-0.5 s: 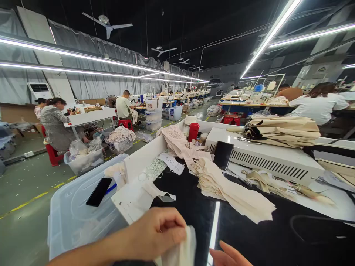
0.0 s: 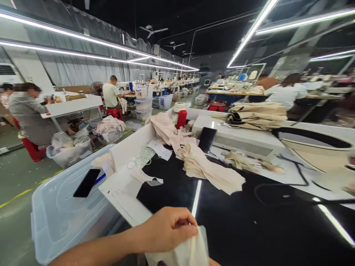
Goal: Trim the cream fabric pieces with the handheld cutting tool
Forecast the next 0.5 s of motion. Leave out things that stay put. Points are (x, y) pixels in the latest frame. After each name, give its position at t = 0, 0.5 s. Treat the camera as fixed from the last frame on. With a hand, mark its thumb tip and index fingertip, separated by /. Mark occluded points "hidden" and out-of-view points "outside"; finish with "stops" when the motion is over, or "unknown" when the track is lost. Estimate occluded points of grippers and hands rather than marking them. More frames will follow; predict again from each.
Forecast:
cream fabric piece: (186, 251) (196, 257)
left hand: (197, 232)/(196, 235) (208, 224)/(204, 232)

